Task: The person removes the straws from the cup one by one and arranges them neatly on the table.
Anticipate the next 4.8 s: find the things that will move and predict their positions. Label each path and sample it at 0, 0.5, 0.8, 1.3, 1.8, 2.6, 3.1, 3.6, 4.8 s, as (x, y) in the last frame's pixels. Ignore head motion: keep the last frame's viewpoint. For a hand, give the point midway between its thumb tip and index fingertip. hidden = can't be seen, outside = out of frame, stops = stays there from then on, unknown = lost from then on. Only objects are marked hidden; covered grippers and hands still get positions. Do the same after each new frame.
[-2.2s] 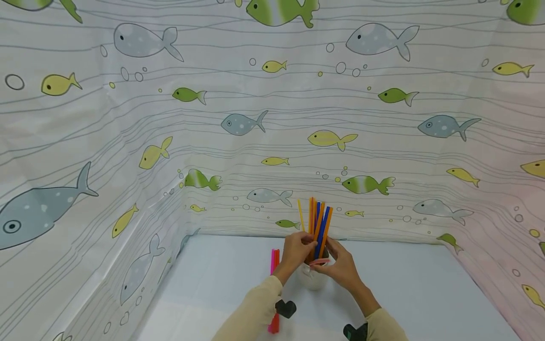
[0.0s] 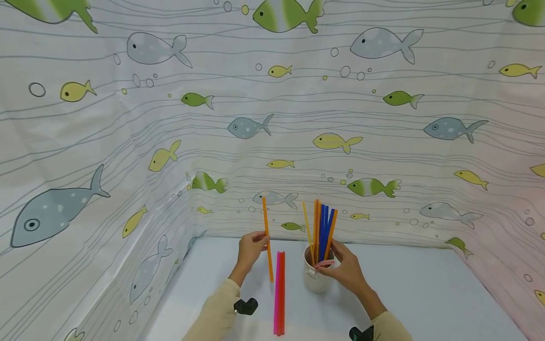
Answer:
orange straw: (268, 239) (267, 261) (267, 269) (271, 280) (271, 283) stops
left hand: (263, 236) (265, 255) (265, 263) (267, 275) (269, 279) (269, 283) (268, 283) (268, 277) (302, 243)

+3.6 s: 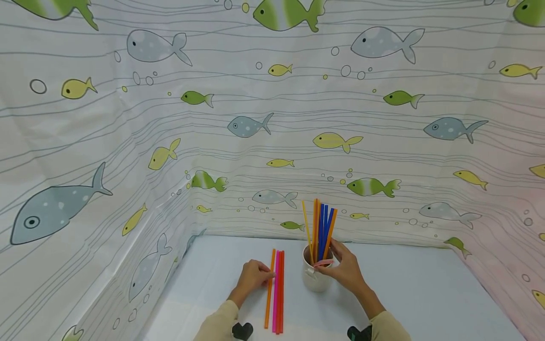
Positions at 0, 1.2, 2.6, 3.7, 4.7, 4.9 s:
blue straw: hidden hidden (324, 241) (323, 236) (300, 202) (291, 203)
left hand: (267, 276) (301, 243) (318, 248) (316, 240) (296, 204) (287, 204)

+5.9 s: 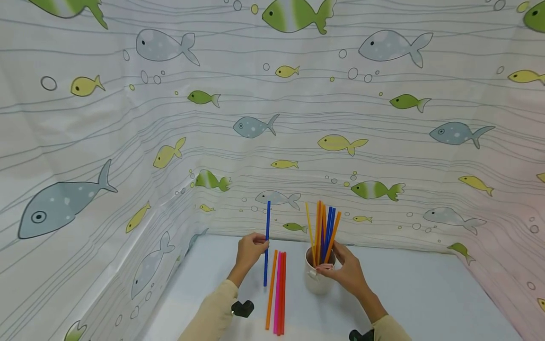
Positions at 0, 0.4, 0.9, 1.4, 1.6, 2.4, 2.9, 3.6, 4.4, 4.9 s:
blue straw: (267, 243) (262, 253) (266, 269) (269, 274) (270, 277) (268, 280) (268, 280) (272, 268) stops
left hand: (263, 241) (259, 254) (260, 269) (261, 274) (262, 274) (262, 278) (261, 277) (271, 261) (309, 243) (323, 251)

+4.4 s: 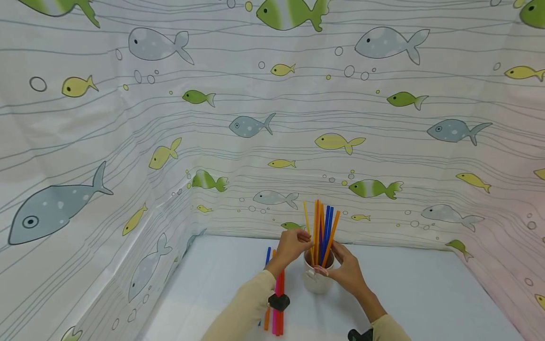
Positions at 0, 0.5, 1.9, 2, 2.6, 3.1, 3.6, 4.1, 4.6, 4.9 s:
orange straw: (330, 245) (330, 245) (328, 246) (328, 246) (318, 236) (310, 214) (292, 202) (275, 216) (265, 230) (261, 236)
left hand: (307, 242) (322, 251) (322, 252) (322, 251) (315, 236) (306, 215) (289, 203) (270, 214) (261, 227) (257, 231)

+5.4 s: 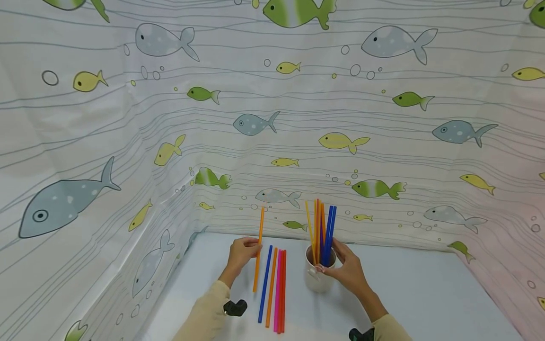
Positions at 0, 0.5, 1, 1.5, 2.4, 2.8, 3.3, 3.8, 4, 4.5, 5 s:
orange straw: (259, 249) (261, 268) (263, 275) (263, 278) (262, 287) (270, 279) stops
left hand: (256, 245) (257, 260) (257, 269) (256, 274) (255, 276) (257, 268) (280, 251) (304, 241) (310, 242) (319, 246) (321, 250)

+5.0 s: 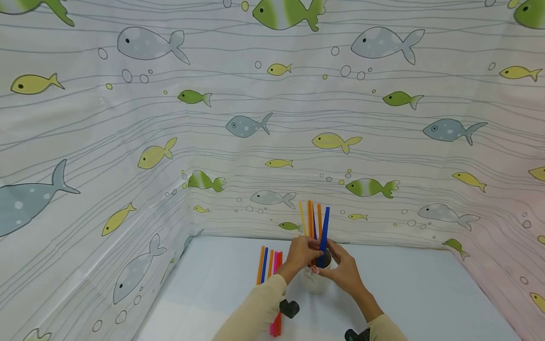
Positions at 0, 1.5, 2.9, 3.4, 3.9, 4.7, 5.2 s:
blue straw: (323, 243) (320, 239) (294, 201) (267, 219) (258, 242) (253, 270) (251, 278)
left hand: (317, 250) (315, 245) (292, 202) (264, 218) (255, 240) (249, 266) (248, 274)

